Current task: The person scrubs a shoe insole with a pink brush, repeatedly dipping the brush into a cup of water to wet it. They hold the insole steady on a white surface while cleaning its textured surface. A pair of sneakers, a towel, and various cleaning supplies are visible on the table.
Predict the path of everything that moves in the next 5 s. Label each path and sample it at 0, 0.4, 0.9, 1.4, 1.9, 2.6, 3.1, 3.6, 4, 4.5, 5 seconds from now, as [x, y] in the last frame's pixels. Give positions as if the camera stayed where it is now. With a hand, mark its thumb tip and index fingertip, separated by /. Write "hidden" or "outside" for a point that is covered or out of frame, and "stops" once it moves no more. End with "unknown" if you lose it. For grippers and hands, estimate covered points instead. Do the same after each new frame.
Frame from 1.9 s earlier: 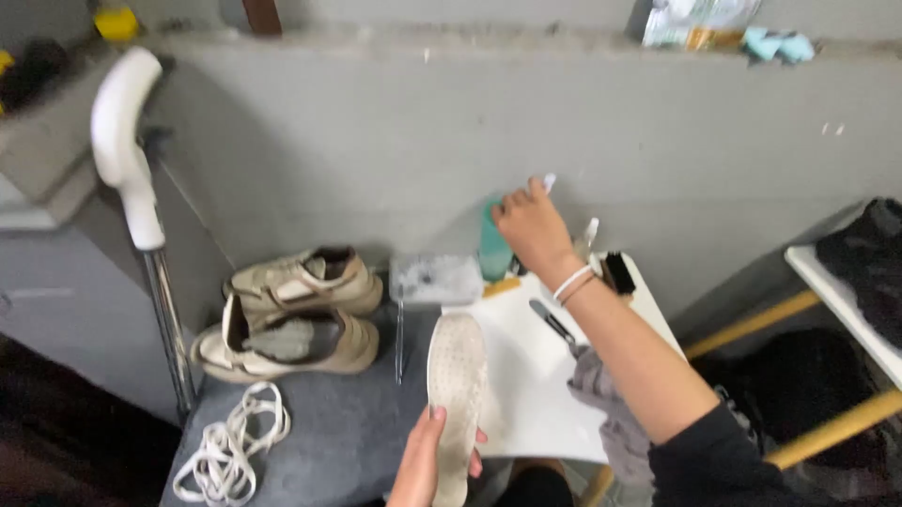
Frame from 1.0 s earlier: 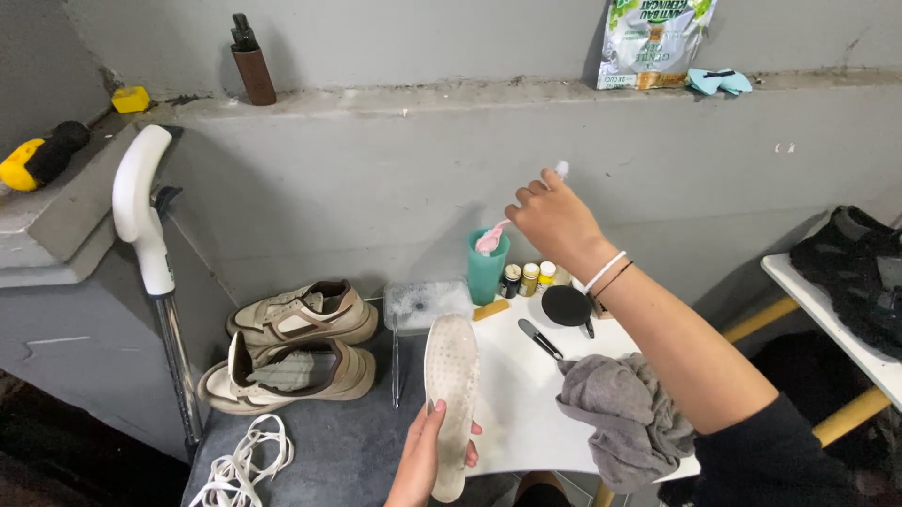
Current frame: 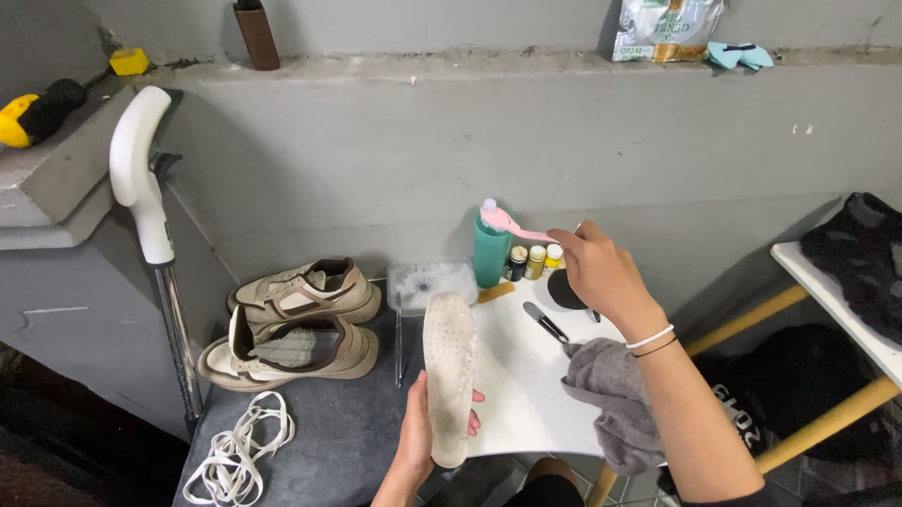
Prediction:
off-white shoe insole: [450, 377] [456, 378] [455, 378] [456, 380] [479, 378] [486, 401] stops
pink long-handled brush: [547, 237] [546, 242] [549, 242] [547, 241] [549, 247] [538, 412] [523, 430] [539, 410] [539, 407] [534, 425] [543, 413]
left hand: [420, 374]/[459, 369] [430, 383]/[469, 374] [430, 382]/[468, 377] [431, 382]/[470, 383] [476, 396]/[474, 379] [480, 425]/[472, 407] [482, 445]/[471, 423] [484, 450]/[452, 407] stops
right hand: [570, 250]/[552, 234] [569, 257]/[552, 240] [569, 254]/[553, 239] [565, 255]/[551, 239] [565, 264]/[555, 246] [563, 434]/[547, 412] [548, 451]/[532, 430] [559, 438]/[547, 416] [558, 435]/[546, 413] [555, 447]/[542, 430] [558, 437]/[549, 421]

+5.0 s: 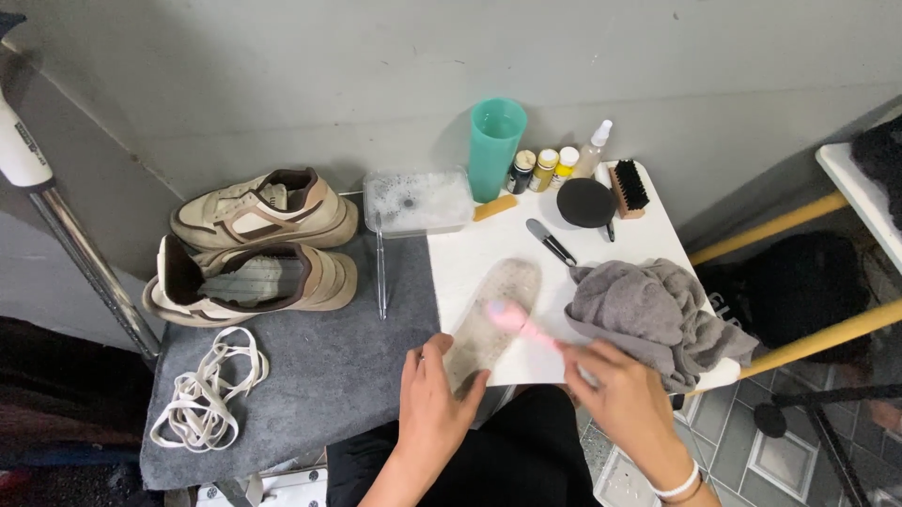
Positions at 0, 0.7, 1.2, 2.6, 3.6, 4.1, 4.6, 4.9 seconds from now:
pink long-handled brush: [552, 342] [555, 342] [544, 354] [554, 336] [540, 333] [545, 328] [526, 323] [525, 323]
left hand: [482, 378]/[448, 342] [481, 379]/[449, 344] [483, 378]/[450, 346] [481, 377]/[455, 345] [484, 376]/[465, 367] stops
right hand: [569, 369]/[560, 351] [575, 369]/[570, 355] [567, 380]/[556, 359] [574, 364]/[569, 348] [554, 356]/[547, 344] [561, 352]/[554, 335] [538, 353]/[530, 323] [532, 351]/[536, 316]

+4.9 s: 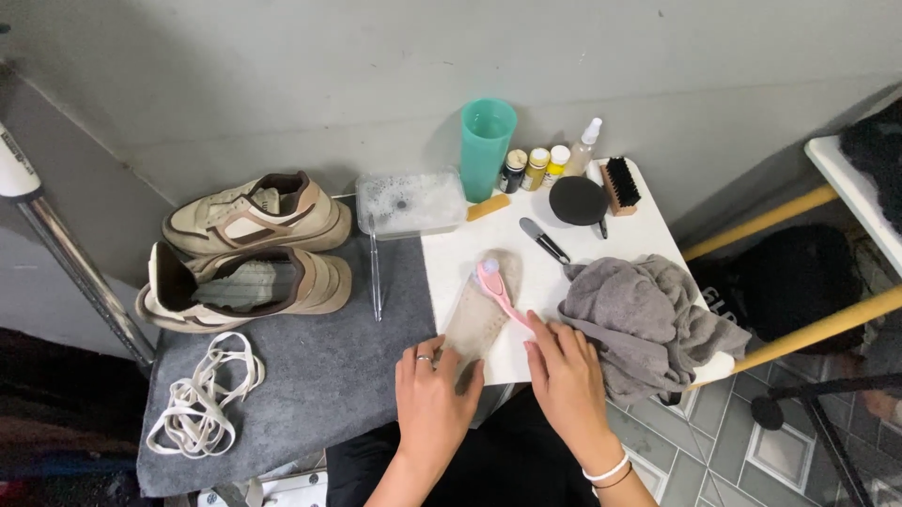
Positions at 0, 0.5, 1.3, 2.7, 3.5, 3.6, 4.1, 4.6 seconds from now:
pink long-handled brush: [520, 320] [529, 327] [533, 332] [533, 332] [533, 332] [533, 332] [537, 324] [516, 343]
crumpled gray cloth: [640, 317] [640, 317] [656, 302] [704, 303] [657, 295] stops
left hand: [477, 369]/[459, 361] [479, 368]/[460, 360] [477, 368]/[458, 360] [479, 367]/[459, 357] [478, 370]/[458, 360] [478, 369]/[460, 361] [474, 366]/[446, 338] [474, 367]/[435, 327]
right hand: [528, 347]/[531, 312] [537, 352]/[544, 324] [635, 331]/[660, 279] [726, 308]/[750, 277] [636, 287]/[734, 256] [656, 302]/[702, 283] [554, 349]/[549, 326] [534, 365]/[525, 354]

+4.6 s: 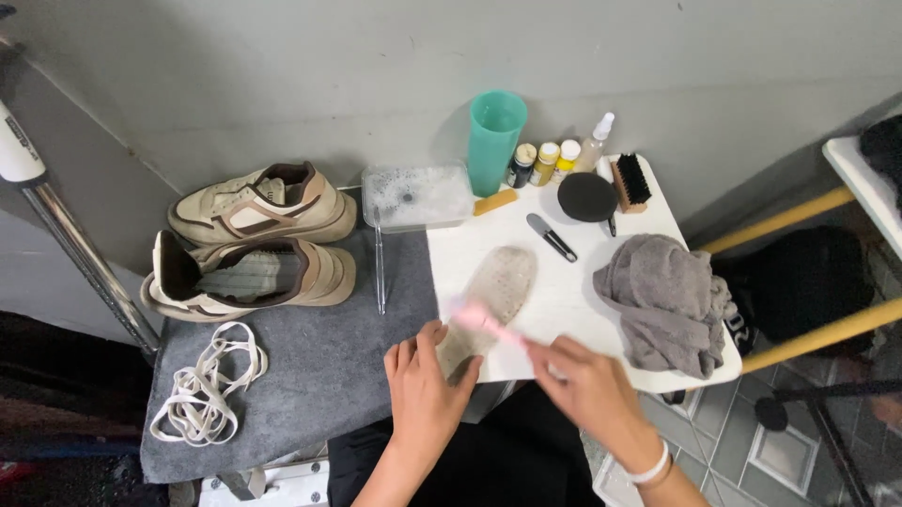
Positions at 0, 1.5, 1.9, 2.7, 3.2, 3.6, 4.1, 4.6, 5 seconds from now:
pink long-handled brush: [519, 341] [545, 351] [546, 345] [543, 345] [554, 334] [563, 282] [578, 121] [579, 99] [590, 108]
left hand: [475, 364]/[438, 324] [476, 364]/[455, 346] [476, 364]/[455, 346] [476, 363]/[457, 347] [476, 363]/[455, 346] [477, 363]/[456, 345] stops
right hand: [536, 363]/[527, 352] [563, 374]/[553, 357] [566, 370]/[553, 351] [562, 366]/[552, 349] [572, 360]/[565, 339] [584, 310]/[577, 286] [603, 128]/[590, 119] [591, 103]/[585, 106] [606, 116]/[588, 107]

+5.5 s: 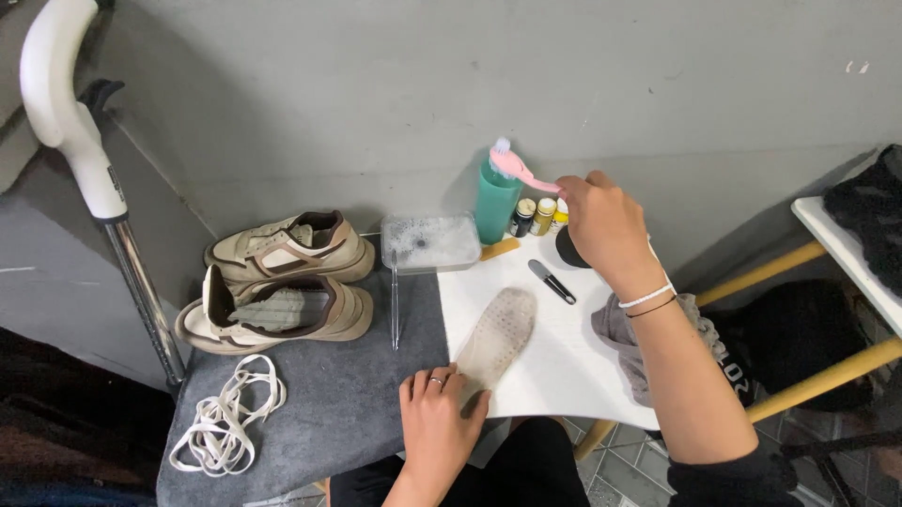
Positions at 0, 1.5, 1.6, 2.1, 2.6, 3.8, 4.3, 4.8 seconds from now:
pink long-handled brush: [562, 190] [552, 361] [547, 368] [549, 378] [557, 361] [536, 374] [535, 359] [541, 339]
right hand: [571, 196]/[562, 188] [565, 382]/[556, 365] [560, 389]/[549, 374] [564, 397]/[553, 383] [571, 380]/[566, 366] [556, 393]/[546, 377] [551, 373]/[543, 358] [555, 356]/[546, 349]

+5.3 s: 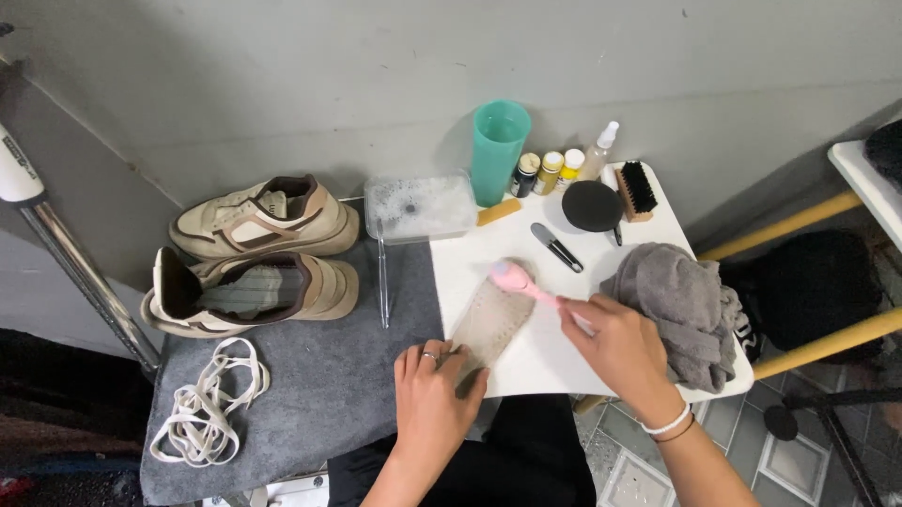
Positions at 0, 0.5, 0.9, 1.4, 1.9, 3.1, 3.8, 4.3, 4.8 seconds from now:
pink long-handled brush: [554, 301] [546, 313] [556, 302] [551, 315] [557, 316] [590, 103] [572, 117] [562, 258] [549, 319]
right hand: [567, 321]/[561, 307] [563, 328]/[553, 321] [571, 323]/[567, 310] [569, 333]/[558, 320] [573, 334]/[562, 320] [609, 111]/[604, 96] [587, 124]/[579, 116] [584, 279]/[577, 254] [568, 335]/[558, 319]

